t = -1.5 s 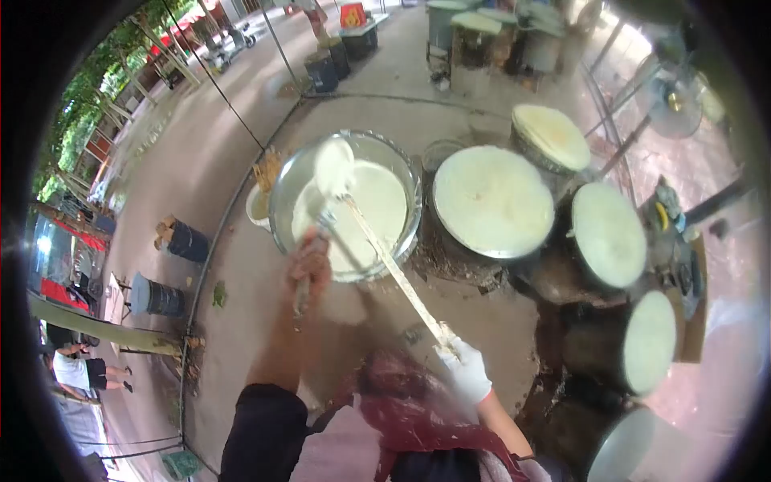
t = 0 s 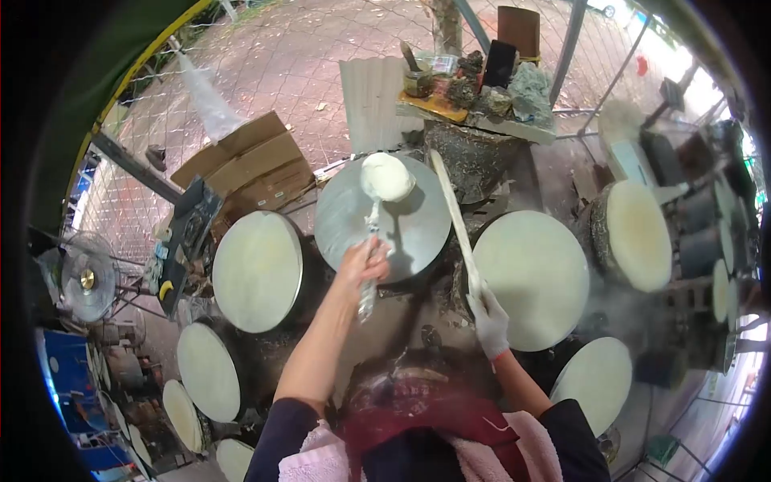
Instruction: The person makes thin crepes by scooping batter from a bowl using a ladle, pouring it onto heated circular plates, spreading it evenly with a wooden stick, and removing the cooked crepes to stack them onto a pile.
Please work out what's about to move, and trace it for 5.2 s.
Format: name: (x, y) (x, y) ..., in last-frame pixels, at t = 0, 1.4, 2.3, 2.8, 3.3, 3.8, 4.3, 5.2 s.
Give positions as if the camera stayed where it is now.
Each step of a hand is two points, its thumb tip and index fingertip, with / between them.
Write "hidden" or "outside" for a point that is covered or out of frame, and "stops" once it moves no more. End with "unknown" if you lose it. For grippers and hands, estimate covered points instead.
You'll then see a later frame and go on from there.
metal ladle: (376, 219) (267, 227) (280, 254) (308, 224) (313, 260) (234, 277) (253, 291) (294, 295)
long wooden spreading stick: (459, 231) (424, 210) (404, 192) (378, 202) (377, 237) (361, 273) (387, 269) (427, 187)
left hand: (375, 236)/(380, 248) (274, 248)/(283, 254) (287, 269)/(292, 276) (305, 250)/(298, 253) (298, 297)/(296, 292) (241, 307)/(242, 311) (263, 312)/(266, 318) (305, 317)/(310, 324)
right hand: (473, 300)/(485, 284) (432, 227)/(435, 221) (423, 201)/(421, 199) (419, 214)/(416, 213) (380, 283)/(380, 285) (350, 279)/(351, 288) (384, 294)/(390, 301) (432, 211)/(447, 198)

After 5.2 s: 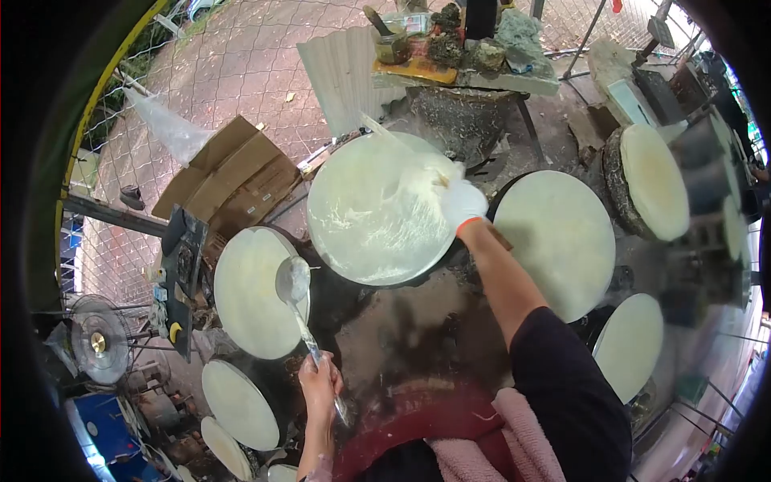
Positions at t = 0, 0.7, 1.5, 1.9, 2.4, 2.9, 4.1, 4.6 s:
metal ladle: (306, 331) (356, 238) (344, 242) (285, 228) (509, 375) (618, 416) (628, 322) (616, 273)
long wooden spreading stick: (428, 169) (447, 229) (382, 279) (417, 283) (550, 410) (578, 400) (728, 347) hidden
pale thin crepe: (629, 346) (629, 346) (629, 346) (629, 346) (629, 346) (629, 346) (694, 396) (710, 231)
left hand: (324, 352)/(331, 358) (367, 259)/(368, 268) (343, 255)/(345, 257) (275, 239)/(274, 250) (469, 376)/(481, 396) (593, 425)/(602, 438) (604, 335)/(619, 347) (599, 292)/(608, 305)
right hand: (439, 195)/(452, 176) (470, 271)/(465, 261) (390, 305)/(393, 293) (412, 320)/(423, 305) (516, 453)/(530, 449) (548, 441)/(556, 434) (720, 384)/(725, 373) (754, 230)/(754, 219)

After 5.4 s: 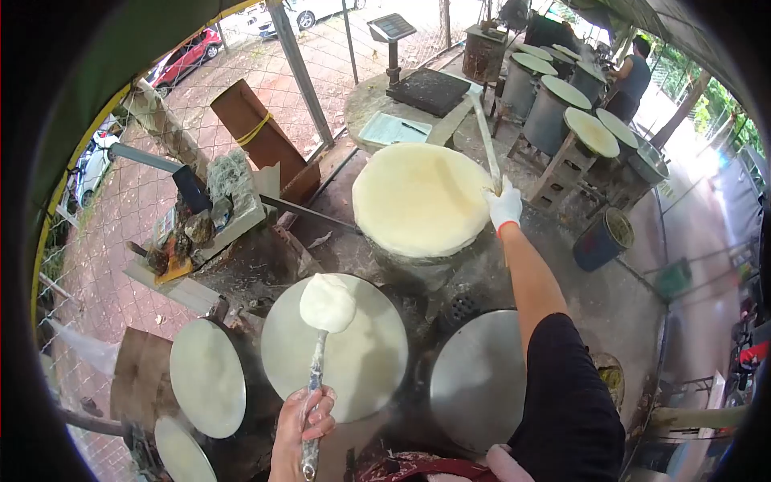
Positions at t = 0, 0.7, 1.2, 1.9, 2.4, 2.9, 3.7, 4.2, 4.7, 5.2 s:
metal ladle: (319, 355) (529, 379) (451, 398) (407, 451) (423, 477) (419, 465) (468, 471) outside outside outside
long wooden spreading stick: (489, 151) (565, 370) (539, 384) (512, 388) (542, 368) (530, 377) (529, 427) (455, 442) (490, 446) (540, 420)
left hand: (317, 390)/(328, 398) (525, 406)/(516, 402) (458, 436)/(458, 431) (421, 473)/(422, 474) outside (435, 477)/(433, 481) outside outside outside outside
right hand: (488, 196)/(507, 182) (562, 424)/(574, 408) (543, 424)/(548, 411) (540, 424)/(537, 410) (561, 397)/(555, 386) (557, 388)/(549, 378) (569, 432)/(559, 425) (460, 461)/(459, 459) (500, 470)/(506, 466) (553, 444)/(556, 441)

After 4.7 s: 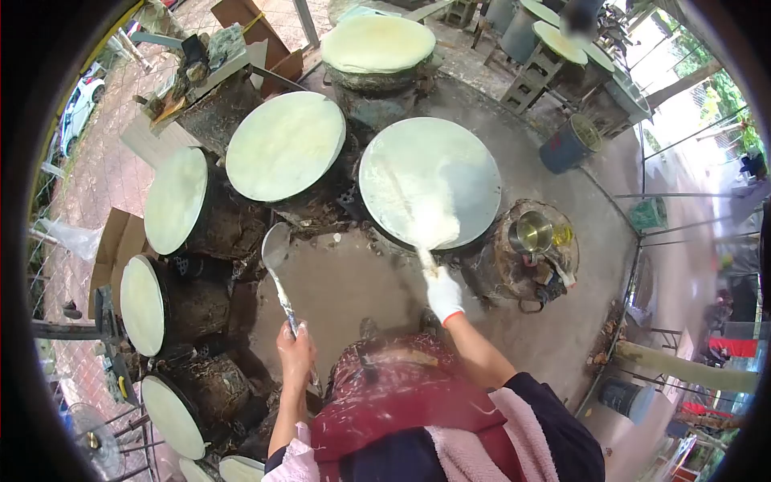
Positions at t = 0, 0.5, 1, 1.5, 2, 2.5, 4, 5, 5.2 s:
metal ladle: (284, 299) (350, 291) (372, 294) (379, 290) (413, 260) (447, 173) (295, 439) outside outside
long wooden spreading stick: (417, 235) (474, 223) (488, 190) (504, 187) (493, 209) (489, 228) (619, 192) (163, 457) (134, 418)
left hand: (304, 324)/(305, 327) (369, 315)/(373, 317) (390, 313)/(392, 316) (398, 312)/(401, 315) (427, 276)/(426, 282) (451, 188)/(450, 191) (315, 448)/(324, 448) outside outside
right hand: (429, 269)/(437, 272) (492, 259)/(497, 261) (507, 223)/(511, 212) (509, 229)/(511, 214) (515, 245)/(507, 239) (492, 275)/(491, 266) (481, 310)/(466, 300) (212, 478)/(214, 472) (220, 460)/(222, 463)

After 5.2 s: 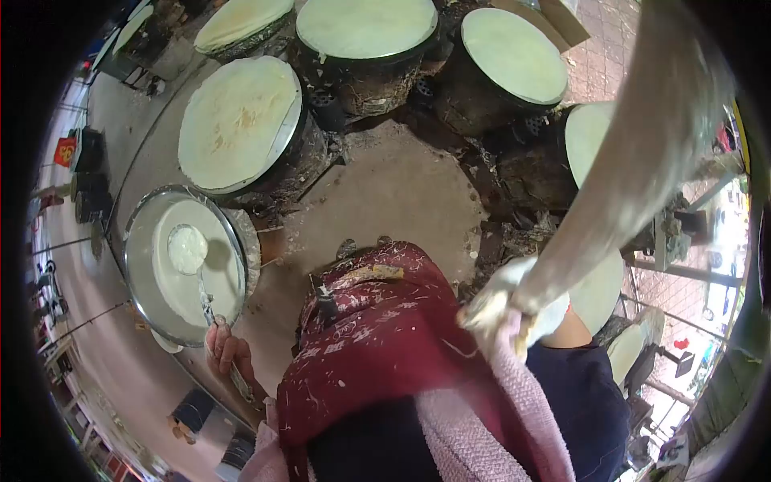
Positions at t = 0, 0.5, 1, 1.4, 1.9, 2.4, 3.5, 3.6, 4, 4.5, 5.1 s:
metal ladle: (205, 301) (223, 320) (191, 317) (194, 330) (183, 335) (188, 334) (195, 322) (194, 326) (176, 338) (167, 329) (153, 282)
long wooden spreading stick: (614, 187) (593, 50) (150, 118) (669, 118) (687, 121) outside (479, 48) (411, 30) (200, 211) (182, 179) hidden
thin crepe with browned center: (237, 122) (237, 122) (237, 122) (237, 122) (237, 122) (237, 122) (237, 122) (237, 122) (237, 122) (219, 128) (179, 18)
left hand: (207, 327)/(214, 328) (228, 338)/(231, 329) (195, 310)/(199, 303) (206, 351)/(209, 345) (193, 363)/(198, 345) (207, 355)/(202, 346) (210, 352)/(204, 341) (203, 350)/(204, 343) (186, 352)/(185, 343) (178, 343)/(176, 333) (162, 289)/(162, 292)
right hand: (512, 359)/(469, 306) (425, 249)/(412, 223) (326, 265)/(322, 243) (368, 305)/(364, 285) (377, 298)/(374, 276) (337, 295)/(333, 270) (453, 67)/(443, 40) (372, 90)/(362, 71) (235, 206)/(228, 187) (211, 161)/(204, 151) unknown

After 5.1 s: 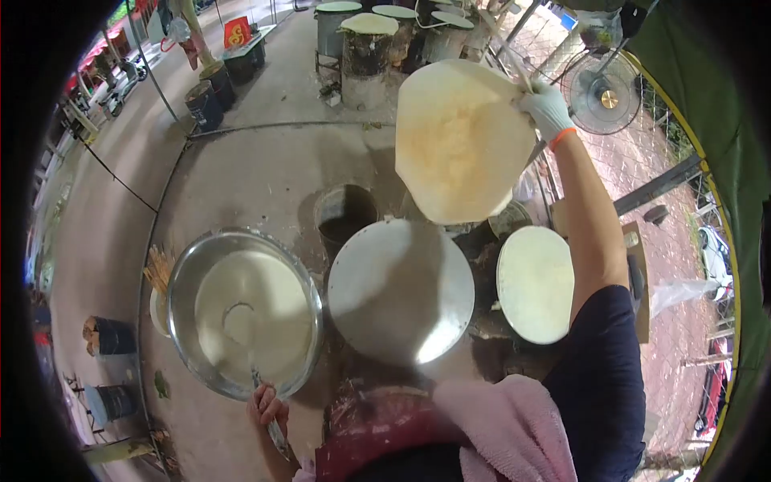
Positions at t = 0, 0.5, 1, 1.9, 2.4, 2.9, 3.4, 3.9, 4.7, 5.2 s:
metal ladle: (254, 371) (300, 379) (281, 380) (273, 348) (279, 423) (176, 398) (254, 314) (434, 289) (325, 280) (309, 313)
long wooden spreading stick: (520, 72) (518, 196) (513, 203) (348, 373) (326, 439) (338, 412) (426, 373) (462, 302) (442, 292) (445, 275)
thin crepe with browned center: (464, 142) (465, 166) stops
left hand: (259, 385)/(262, 395) (302, 405)/(308, 409) (284, 400)/(290, 410) (271, 360)/(269, 361) (277, 421)/(279, 430) (170, 405)/(183, 412) (252, 318)/(264, 336) (436, 297)/(435, 305) (328, 323)/(330, 327) (324, 344)/(327, 352)
right hand: (516, 104)/(515, 93) (503, 189)/(503, 189) (502, 207)/(508, 204) (366, 437)/(378, 424) (355, 481)/(356, 473) (363, 481)/(372, 464) (414, 437)/(424, 422) (470, 355)/(481, 341) (451, 337)/(455, 325) (466, 315)/(461, 307)

